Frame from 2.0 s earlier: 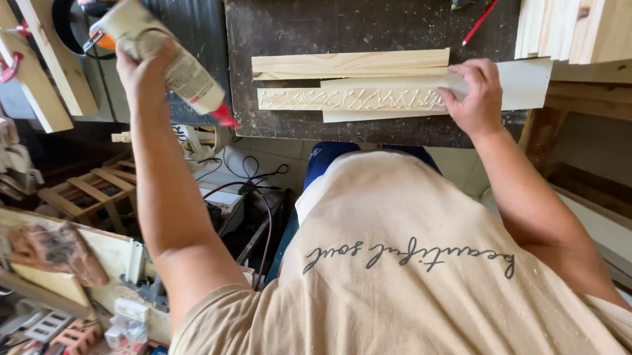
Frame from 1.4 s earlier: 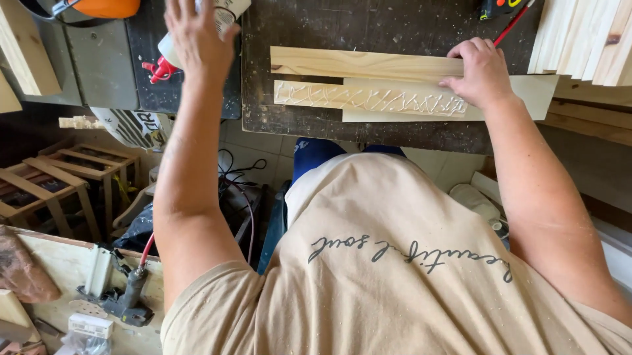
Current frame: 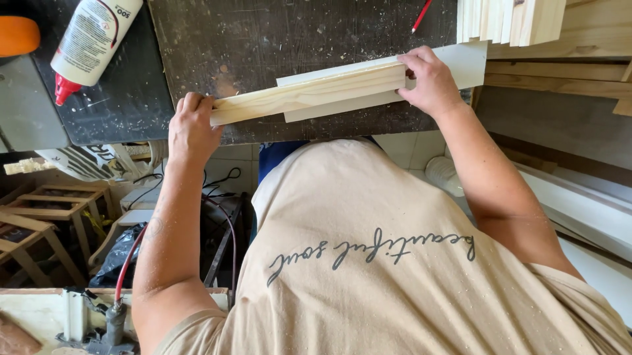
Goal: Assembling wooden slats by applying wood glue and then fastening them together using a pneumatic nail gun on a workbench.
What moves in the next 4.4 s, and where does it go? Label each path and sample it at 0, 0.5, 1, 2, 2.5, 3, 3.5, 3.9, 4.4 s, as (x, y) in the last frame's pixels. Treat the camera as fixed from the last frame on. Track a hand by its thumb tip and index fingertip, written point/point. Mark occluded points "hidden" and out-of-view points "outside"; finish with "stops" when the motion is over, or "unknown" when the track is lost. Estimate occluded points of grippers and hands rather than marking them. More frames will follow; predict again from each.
white glue bottle with red cap: (94, 37) (94, 37) (94, 37) (94, 37) (94, 37) (94, 37) (94, 37) (94, 37) (109, 21)
left hand: (219, 127)/(211, 100) (219, 126)/(214, 101) (216, 125)/(215, 105) (209, 93)/(190, 94) (215, 101)/(204, 98) (214, 94)/(208, 94) (215, 96)/(207, 97) (206, 85)/(193, 82) (106, 72)/(59, 29)
right hand: (400, 90)/(399, 57) (405, 85)/(396, 59) (403, 87)/(396, 60) (403, 75)/(411, 62) (397, 74)/(413, 67) (397, 72)/(410, 69) (400, 72)/(411, 70) (401, 75)/(409, 69) (408, 88)/(417, 86)

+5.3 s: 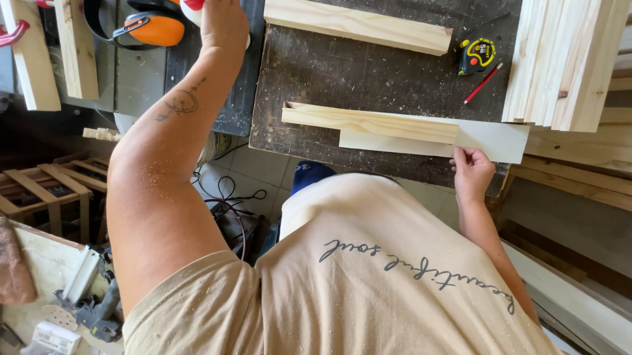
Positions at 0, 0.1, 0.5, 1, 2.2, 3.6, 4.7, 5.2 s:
white glue bottle with red cap: (200, 12) (197, 15) (200, 27) (202, 23) (253, 118) (201, 106) (111, 78) (111, 78)
left hand: (207, 38)/(227, 10) (210, 38)/(229, 14) (248, 63)/(253, 38) (204, 22)/(148, 1) (198, 110)/(181, 96) (78, 161)/(89, 118) (118, 145)/(146, 119) (254, 140)/(243, 123)
right hand: (456, 147)/(455, 150) (456, 149)/(457, 152) (456, 143)/(459, 148) (419, 130)/(423, 130) (264, 141)/(263, 97) (195, 136)/(193, 102) (212, 106)/(207, 84) (188, 169)/(164, 125)

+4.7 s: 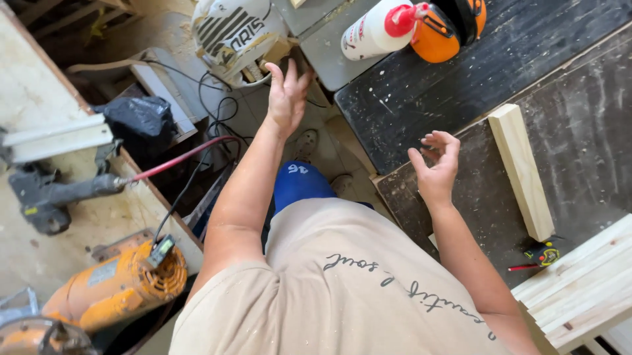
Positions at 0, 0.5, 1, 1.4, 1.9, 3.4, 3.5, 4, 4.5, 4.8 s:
gray pneumatic nail gun: (54, 187) (54, 187) (54, 187) (54, 187) (55, 169) (346, 220) (349, 227) (338, 229) (365, 256) (336, 246)
left hand: (268, 66)/(300, 52) (408, 200)/(423, 188) (413, 271)/(425, 243) (147, 164)/(136, 166) (77, 156)/(83, 172) (193, 221)/(178, 213) (200, 225)/(178, 211) (337, 250)/(333, 222) (353, 259)/(347, 253) (329, 254)/(320, 245)
right hand: (411, 149)/(431, 132) (438, 264)/(429, 188) (442, 252)/(419, 203) (390, 211)/(388, 205) (347, 202)/(347, 195) (333, 202)/(339, 190) (331, 212)/(336, 200) (320, 260)/(329, 227) (432, 226)/(458, 214) (448, 221)/(464, 209)

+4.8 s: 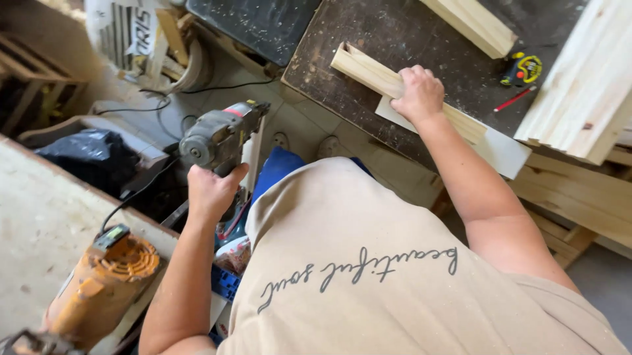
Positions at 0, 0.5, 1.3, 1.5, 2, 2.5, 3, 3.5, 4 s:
pine slat: (405, 93) (423, 98) (449, 124) (449, 132) (447, 137) (452, 141) (455, 147) (467, 155) (476, 158)
gray pneumatic nail gun: (222, 140) (206, 140) (319, 173) (375, 142) (458, 104) (453, 116) (477, 134) (508, 166) (534, 181)
left hand: (244, 164)/(234, 162) (223, 170)/(212, 182) (320, 183)/(316, 181) (347, 164)/(339, 159) (409, 116)/(400, 113) (415, 131)/(406, 124) (440, 141)/(436, 136) (471, 171)/(468, 164) (494, 183)/(492, 175)
right hand: (395, 100)/(403, 77) (432, 128)/(443, 106) (438, 133)/(449, 114) (434, 140)/(452, 117) (430, 144)/(446, 122) (435, 145)/(453, 124) (449, 158)/(464, 141) (473, 177)/(488, 160) (476, 185)/(501, 163)

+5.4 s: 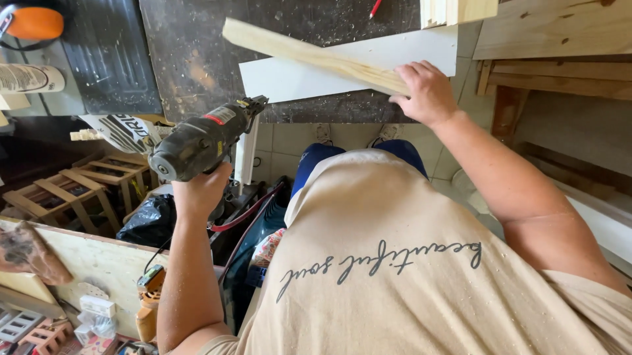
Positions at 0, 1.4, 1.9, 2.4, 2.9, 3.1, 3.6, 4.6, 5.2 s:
pine slat: (321, 59) (340, 75) (318, 70) (310, 67) (277, 45) (232, 27) stops
thick glued pair of pine slats: outside outside outside outside outside outside outside (338, 85) (340, 86)
gray pneumatic nail gun: (205, 141) (313, 76) (232, 63) (215, 58) (143, 140) (139, 161) (149, 182) (228, 119) (265, 99)
left hand: (228, 165)/(224, 159) (298, 108)/(288, 109) (232, 101)/(227, 98) (217, 97)/(212, 95) (167, 160)/(161, 159) (156, 180)/(148, 171) (162, 198)/(159, 196) (231, 149)/(223, 156) (262, 129)/(255, 132)
right hand: (389, 101)/(395, 71) (395, 93)/(402, 65) (375, 99)/(391, 53) (365, 89)/(365, 53) (322, 59)/(318, 24) (284, 36)/outside outside (378, 92)/(373, 61) (374, 92)/(371, 61)

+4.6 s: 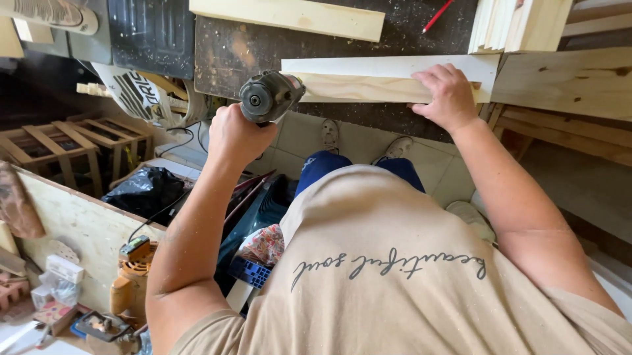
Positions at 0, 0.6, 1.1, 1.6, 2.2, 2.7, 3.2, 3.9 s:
thick glued pair of pine slats: (380, 89) (392, 91) (423, 89) (452, 89) (442, 92) (393, 77) (377, 73) (371, 65)
gray pneumatic nail gun: (270, 97) (313, 85) (360, 82) (433, 84) (394, 90) (253, 95) (234, 114) (260, 41)
left hand: (266, 127)/(255, 133) (304, 113)/(294, 115) (341, 111)/(330, 110) (405, 108)/(396, 107) (369, 111)/(360, 107) (261, 130)/(263, 138) (244, 146)/(245, 135) (255, 81)/(253, 78)
right hand: (411, 105)/(415, 74) (408, 104)/(412, 74) (410, 111)/(422, 65) (462, 97)/(458, 74) (459, 104)/(458, 71) (439, 103)/(444, 84) (429, 84)/(421, 73) (421, 107)/(430, 73)

